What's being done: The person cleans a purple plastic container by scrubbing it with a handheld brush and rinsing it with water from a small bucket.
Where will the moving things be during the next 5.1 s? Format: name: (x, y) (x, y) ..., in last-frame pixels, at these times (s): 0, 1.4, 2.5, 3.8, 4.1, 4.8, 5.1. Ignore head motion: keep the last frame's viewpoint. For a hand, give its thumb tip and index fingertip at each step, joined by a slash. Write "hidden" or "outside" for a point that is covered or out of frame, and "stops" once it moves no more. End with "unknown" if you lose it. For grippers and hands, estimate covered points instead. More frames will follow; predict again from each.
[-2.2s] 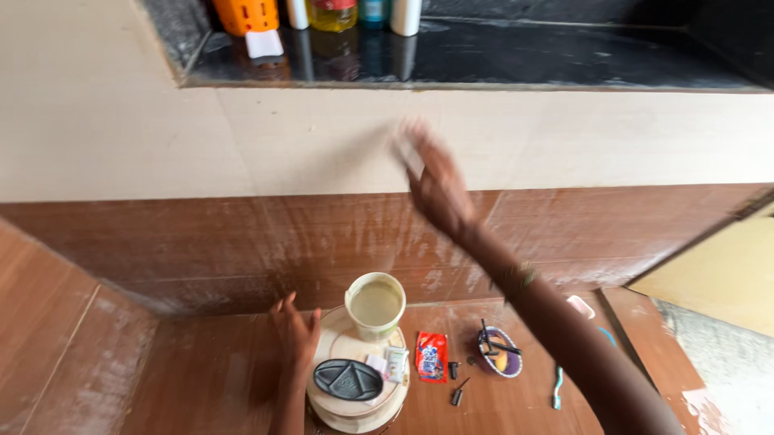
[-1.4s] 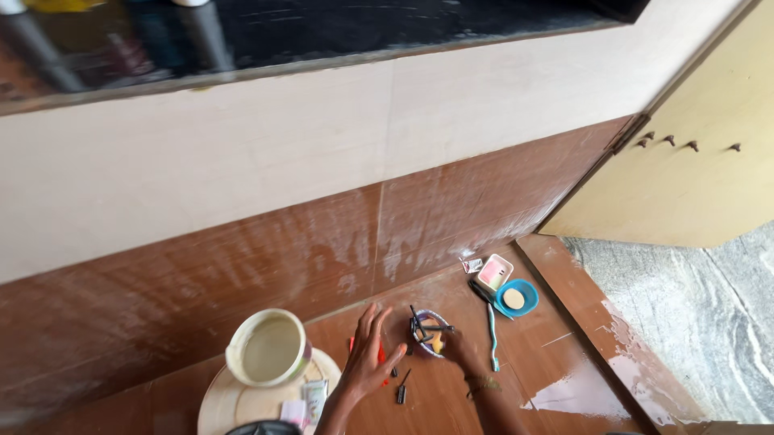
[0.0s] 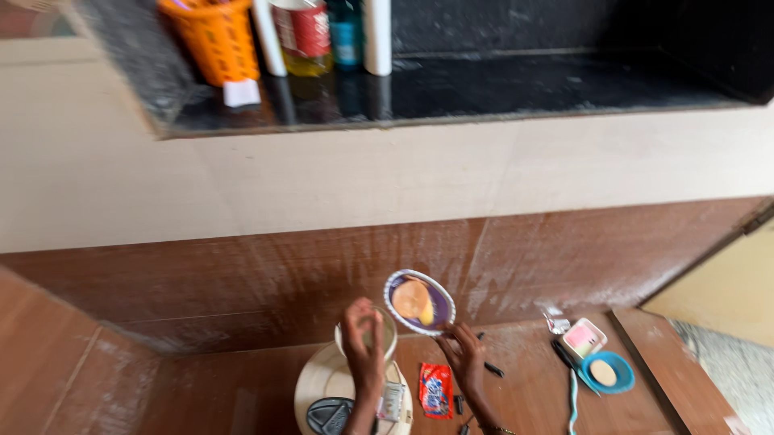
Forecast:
purple oval soap dish: (420, 302) (350, 303) (336, 338) (337, 318) (318, 336) (341, 323) (326, 329)
round peach soap piece: (410, 300) (352, 306) (378, 349) hidden (356, 331) stops
yellow soap piece: (427, 313) hidden (340, 340) (359, 306) (366, 317) (384, 347) (384, 347)
thin peach soap sliver: hidden hidden (326, 324) hidden (309, 318) hidden hidden
left hand: (376, 316)/(368, 304) (335, 297)/(343, 292) (301, 331)/(308, 326) (314, 294)/(318, 289) (286, 310)/(288, 315) (316, 284)/(322, 290) (305, 289)/(306, 299)
right hand: (440, 338)/(445, 328) (352, 317)/(358, 292) (384, 364)/(380, 360) (362, 319)/(356, 304) (376, 325)/(367, 311) (346, 313)/(329, 305) (361, 310)/(355, 308)

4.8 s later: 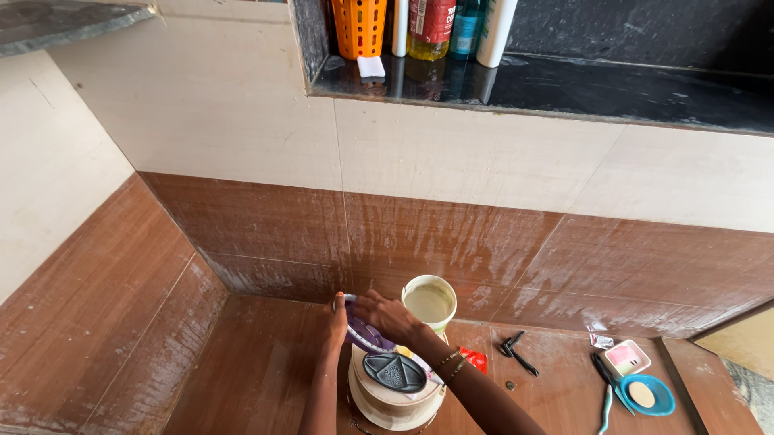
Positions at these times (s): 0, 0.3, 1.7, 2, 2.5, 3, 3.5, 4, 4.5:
purple oval soap dish: (364, 327) (350, 331) (349, 331) (350, 326) (368, 322) (379, 323) (370, 307) (384, 324) (373, 310)
black scrub brush: (394, 372) (394, 372) (391, 370) (417, 374) (386, 347) (384, 306) (385, 326) (388, 298) (389, 327)
left hand: (341, 292)/(346, 299) (330, 296)/(331, 305) (316, 316)/(325, 322) (311, 310)/(324, 311) (347, 298)/(360, 309) (362, 287)/(368, 297) (359, 270)/(357, 283) (373, 277)/(372, 289) (368, 275)/(363, 281)
right hand: (369, 319)/(353, 311) (383, 318)/(377, 316) (406, 400)/(388, 361) (428, 402)/(410, 359) (393, 374)/(373, 339) (389, 343)/(372, 310) (399, 347)/(378, 320) (399, 324)/(381, 305) (399, 342)/(380, 318)

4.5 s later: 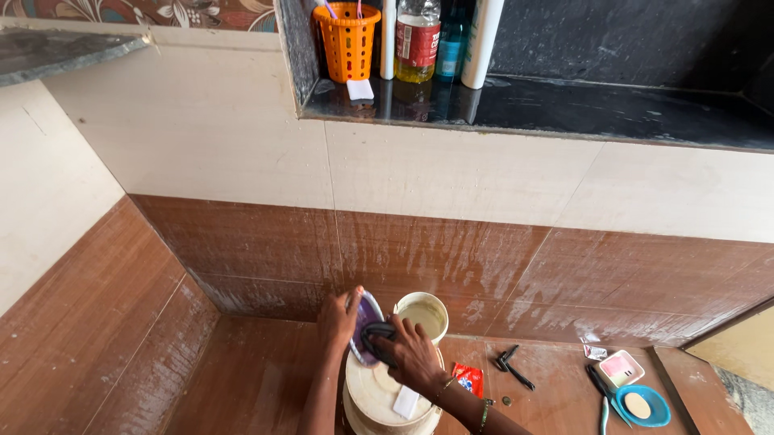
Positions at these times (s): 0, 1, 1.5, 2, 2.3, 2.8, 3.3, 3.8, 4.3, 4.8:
purple oval soap dish: (365, 324) (397, 306) (378, 306) (386, 309) (383, 316) (378, 317) (391, 328) (385, 305) (375, 311) (375, 320)
black scrub brush: (380, 342) (381, 314) (386, 324) (388, 316) (385, 314) (383, 321) (391, 313) (399, 296) (388, 334) (392, 300)
left hand: (360, 289)/(355, 294) (354, 288)/(368, 282) (343, 285)/(359, 274) (363, 283)/(381, 277) (366, 288)/(384, 288) (357, 285)/(373, 282) (369, 290)/(379, 287) (374, 294)/(389, 282) (375, 294)/(375, 277) (371, 293)/(381, 302)
right hand: (392, 356)/(372, 332) (378, 347)/(378, 309) (387, 352)/(378, 313) (387, 344)/(379, 303) (390, 347)/(375, 313) (383, 341)/(374, 307) (393, 345)/(382, 309) (390, 324)/(399, 276) (394, 357)/(382, 327) (396, 327)/(381, 301)

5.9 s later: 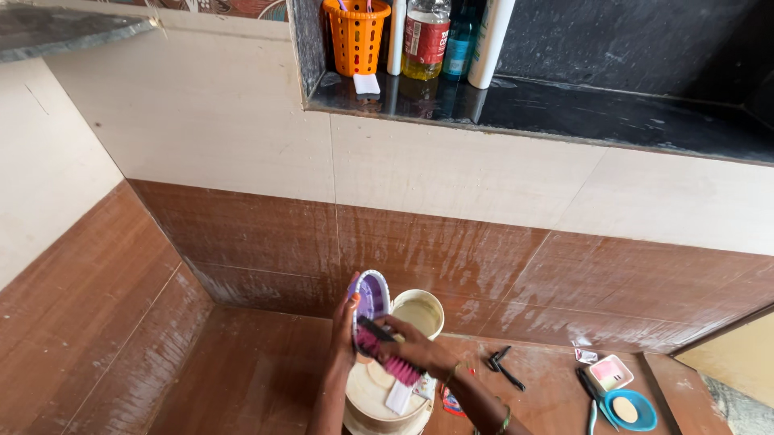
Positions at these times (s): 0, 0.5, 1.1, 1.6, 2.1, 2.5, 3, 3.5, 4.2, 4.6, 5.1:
purple oval soap dish: (370, 308) (374, 313) (377, 322) (381, 332) (336, 308) (346, 320) (369, 315) (370, 313) (378, 316) (381, 319) (387, 324)
black scrub brush: (387, 349) (406, 284) (378, 325) (396, 295) (391, 344) (405, 391) (375, 302) (371, 347) (380, 343) (384, 330) (397, 325)
left hand: (356, 298)/(360, 280) (354, 296)/(387, 298) (357, 294)/(387, 304) (360, 297)/(387, 307) (318, 299)/(347, 297) (313, 298)/(349, 298) (351, 296)/(371, 296) (352, 294)/(378, 299) (364, 293)/(391, 305) (367, 295)/(389, 306) (378, 294)/(395, 309)
right hand: (383, 352)/(373, 326) (397, 313)/(407, 272) (379, 352)/(368, 308) (386, 329)/(388, 291) (397, 373)/(388, 330) (416, 417)/(401, 376) (365, 323)/(399, 285) (381, 379)/(366, 341) (387, 373)/(371, 337) (385, 360)/(379, 320) (394, 351)/(390, 315)

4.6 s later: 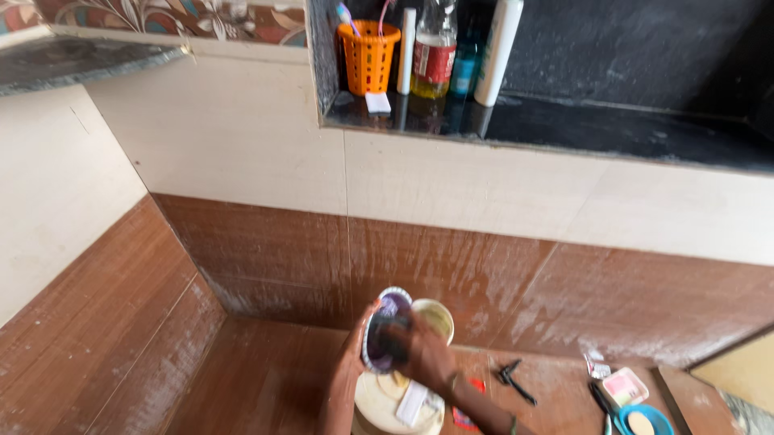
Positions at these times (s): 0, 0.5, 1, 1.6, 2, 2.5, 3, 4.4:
purple oval soap dish: (386, 327) (391, 333) (389, 327) (386, 326) (398, 327) (403, 326) (391, 322) (373, 304)
black scrub brush: (389, 337) (402, 332) (388, 361) (383, 358) (410, 325) (419, 316) (395, 346) (414, 395)
left hand: (372, 303)/(394, 315) (383, 303)/(399, 318) (373, 311)/(389, 305) (367, 298)/(394, 310) (388, 298)/(409, 306) (400, 303)/(402, 293) (389, 299)/(392, 290) (351, 292)/(358, 290)
right hand: (390, 366)/(384, 327) (399, 358)/(395, 322) (405, 395)/(380, 354) (400, 392)/(378, 359) (405, 355)/(403, 314) (411, 331)/(416, 302) (403, 377)/(394, 339) (420, 420)/(406, 381)

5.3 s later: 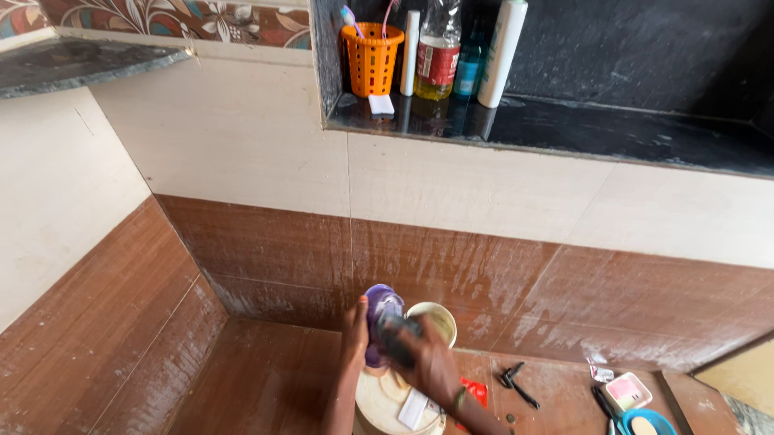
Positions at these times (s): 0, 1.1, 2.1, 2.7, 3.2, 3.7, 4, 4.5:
purple oval soap dish: (382, 323) (394, 348) (389, 352) (388, 348) (385, 346) (379, 338) (378, 331) (387, 325)
black scrub brush: (398, 340) (424, 328) (415, 343) (411, 343) (415, 329) (406, 355) (405, 351) (423, 317)
left hand: (364, 295)/(373, 315) (385, 311)/(399, 320) (388, 315)/(401, 327) (384, 313)/(396, 327) (374, 310)/(389, 319) (369, 304)/(383, 313) (362, 301)/(381, 307) (370, 302)/(389, 306)
right hand: (386, 363)/(388, 329) (414, 349)/(419, 315) (407, 366)/(404, 329) (401, 368)/(398, 328) (407, 351)/(409, 314) (399, 381)/(393, 343) (397, 371)/(401, 336) (410, 334)/(423, 306)

